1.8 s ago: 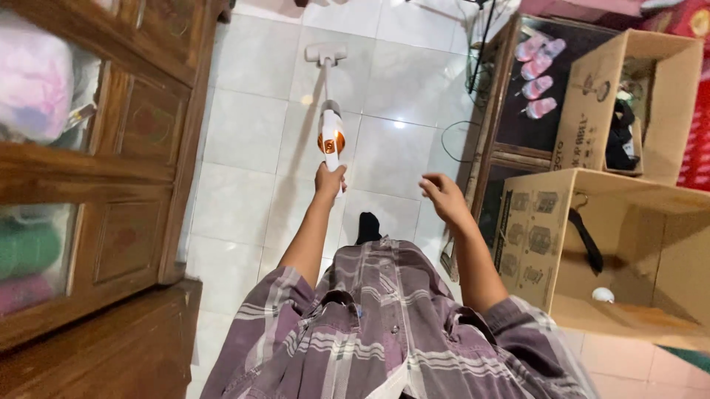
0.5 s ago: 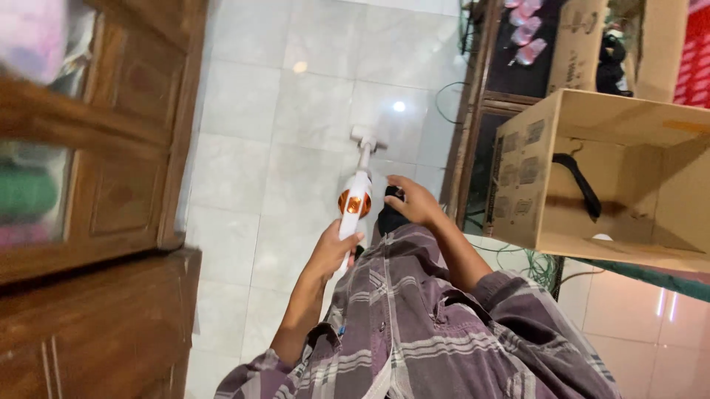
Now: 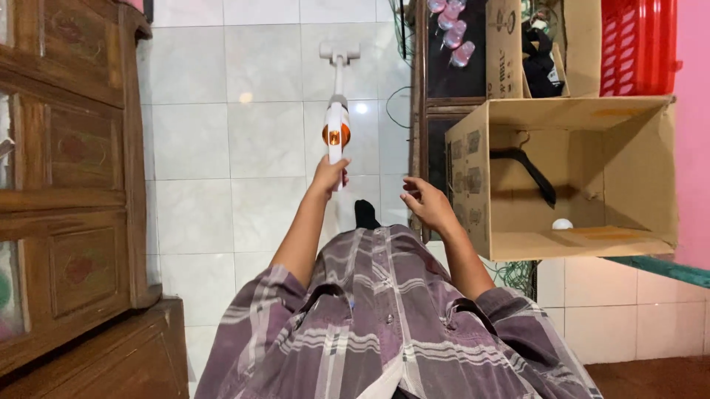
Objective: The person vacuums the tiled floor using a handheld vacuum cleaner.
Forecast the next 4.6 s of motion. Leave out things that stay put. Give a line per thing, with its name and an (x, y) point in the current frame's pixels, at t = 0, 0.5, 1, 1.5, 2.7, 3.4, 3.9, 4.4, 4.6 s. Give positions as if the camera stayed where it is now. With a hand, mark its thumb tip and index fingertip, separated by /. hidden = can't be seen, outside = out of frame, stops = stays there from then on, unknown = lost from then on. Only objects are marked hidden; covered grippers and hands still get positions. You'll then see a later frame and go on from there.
white and orange stick vacuum cleaner: (337, 120) (335, 186) (337, 287) (379, 215) (358, 300) (378, 303) outside (370, 291) (373, 314)
left hand: (348, 160)/(343, 162) (342, 225)/(337, 229) (345, 343)/(338, 331) (381, 260)/(373, 256) (362, 344)/(354, 343) (388, 339)/(383, 341) outside (384, 323)/(376, 329) (386, 345)/(378, 348)
right hand: (403, 196)/(407, 179) (381, 226)/(383, 205) (354, 272)/(347, 249) (420, 255)/(421, 234) (390, 319)/(388, 295) (452, 374)/(452, 349) outside/(447, 377) outside/(460, 377) outside/(455, 398)

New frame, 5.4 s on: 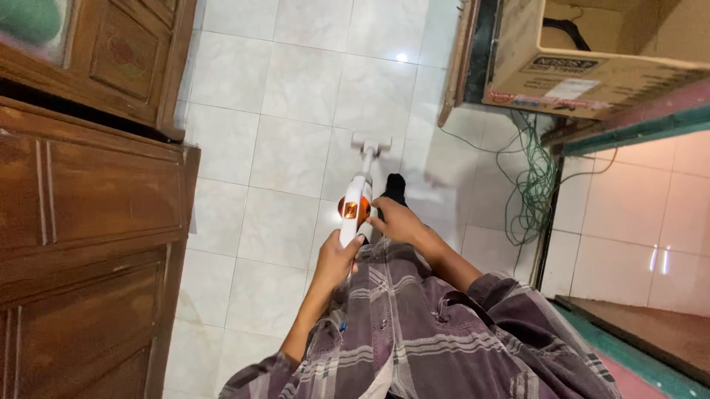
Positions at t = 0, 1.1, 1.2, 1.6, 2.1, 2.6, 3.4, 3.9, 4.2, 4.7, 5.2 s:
white and orange stick vacuum cleaner: (357, 195) (332, 160) (321, 184) (309, 192) (304, 87) (289, 93) (228, 208) (234, 98) (232, 47) (220, 110) (216, 228)
left hand: (361, 236)/(354, 244) (333, 199)/(326, 205) (322, 223)/(317, 231) (318, 229)/(316, 236) (314, 125)/(308, 134) (299, 127)/(293, 135) (237, 242)/(243, 249) (243, 130)/(243, 141) (242, 78)/(241, 90) (231, 142)/(229, 153) (236, 267)/(239, 277)
right hand: (368, 220)/(372, 204) (353, 192)/(358, 168) (338, 204)/(340, 175) (319, 194)/(312, 179) (351, 122)/(350, 115) (339, 143)/(340, 134) (268, 224)/(258, 197) (273, 138)/(276, 115) (290, 115)/(299, 99) (274, 153)/(277, 132) (268, 237)/(256, 210)

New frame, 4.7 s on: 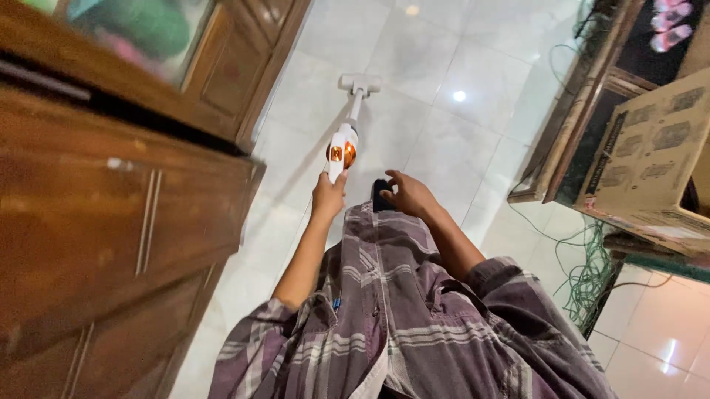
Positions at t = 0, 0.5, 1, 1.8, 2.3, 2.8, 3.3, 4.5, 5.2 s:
white and orange stick vacuum cleaner: (344, 141) (328, 265) (317, 170) (295, 123) (277, 189) (304, 227) (295, 121) (358, 158) (423, 223)
left hand: (346, 174)/(338, 182) (340, 310)/(336, 318) (329, 206)/(324, 213) (309, 156)/(302, 165) (297, 220)/(296, 229) (318, 262)/(319, 265) (307, 154)/(307, 160) (357, 190)/(356, 196) (411, 256)/(410, 256)
right hand: (383, 195)/(388, 173) (354, 273)/(347, 242) (357, 217)/(358, 190) (360, 185)/(362, 166) (346, 238)/(346, 217) (351, 245)/(349, 224) (369, 208)/(375, 190) (395, 278)/(405, 260) (432, 274)/(441, 256)

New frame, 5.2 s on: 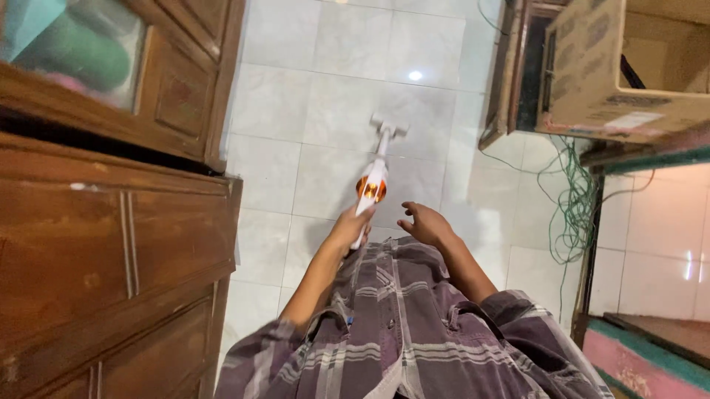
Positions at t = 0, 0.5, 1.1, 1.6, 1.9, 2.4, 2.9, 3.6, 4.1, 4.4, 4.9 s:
white and orange stick vacuum cleaner: (375, 176) (423, 159) (435, 161) (432, 199) (432, 309) (478, 282) (557, 231) (590, 223) (562, 327) (573, 328) (610, 275)
left hand: (373, 209)/(374, 211) (420, 185)/(417, 198) (425, 187)/(419, 199) (418, 225)/(414, 233) (410, 343)/(407, 349) (459, 311)/(447, 316) (541, 251)/(526, 259) (580, 247)/(565, 255) (546, 360)/(531, 361) (559, 364)/(543, 366) (599, 303)/(581, 308)
right hand: (400, 223)/(405, 205) (462, 234)/(469, 219) (452, 238)/(459, 223) (456, 285)/(463, 268) (454, 327)/(461, 304) (489, 325)/(497, 304) (557, 317)/(564, 304) (588, 338)/(595, 322) (562, 365)/(568, 342) (563, 359)/(570, 339) (604, 377)/(610, 361)

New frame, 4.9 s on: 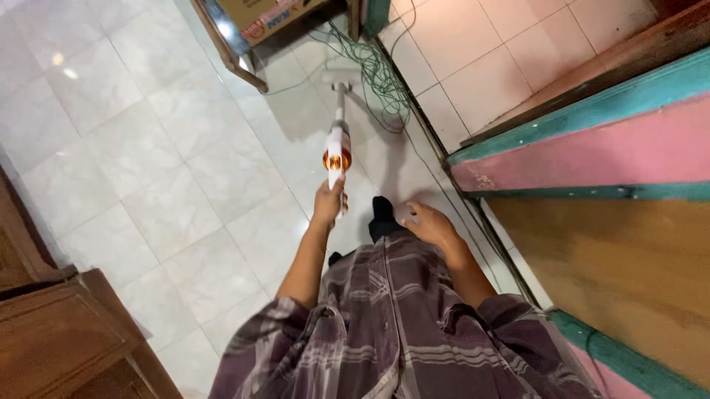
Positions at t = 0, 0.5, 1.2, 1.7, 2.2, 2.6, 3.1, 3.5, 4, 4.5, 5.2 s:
white and orange stick vacuum cleaner: (337, 145) (367, 163) (327, 292) (295, 205) (270, 215) (220, 154) (170, 100) (168, 80) (148, 17) outside outside
left hand: (343, 175)/(344, 187) (375, 192)/(375, 203) (338, 332)/(341, 330) (308, 236)/(311, 243) (291, 243)/(300, 251) (246, 176)/(255, 189) (193, 125)/(195, 136) (200, 137)/(206, 143) (110, 59)/(114, 65) outside outside
right hand: (405, 223)/(410, 204) (426, 235)/(429, 215) (372, 266)/(366, 242) (351, 230)/(346, 208) (335, 187)/(326, 172) (268, 162)/(268, 156) (184, 100)/(190, 113) (181, 95)/(185, 93) (167, 43)/(172, 19) outside outside

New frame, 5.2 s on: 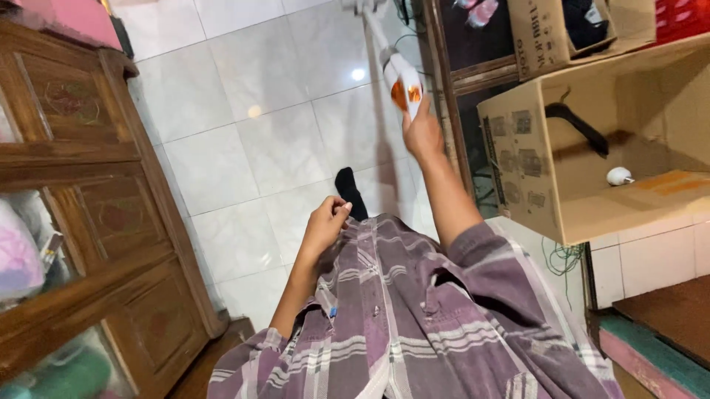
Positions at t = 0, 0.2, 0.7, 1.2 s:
white and orange stick vacuum cleaner: (401, 79) (416, 149) (457, 277) (372, 148)
left hand: (348, 205)/(346, 207) (378, 222)/(372, 222) (425, 263)/(417, 259) (384, 226)/(380, 225)
right hand: (405, 115)/(426, 97) (425, 186)/(443, 167) (477, 328)/(487, 295) (384, 181)/(401, 158)

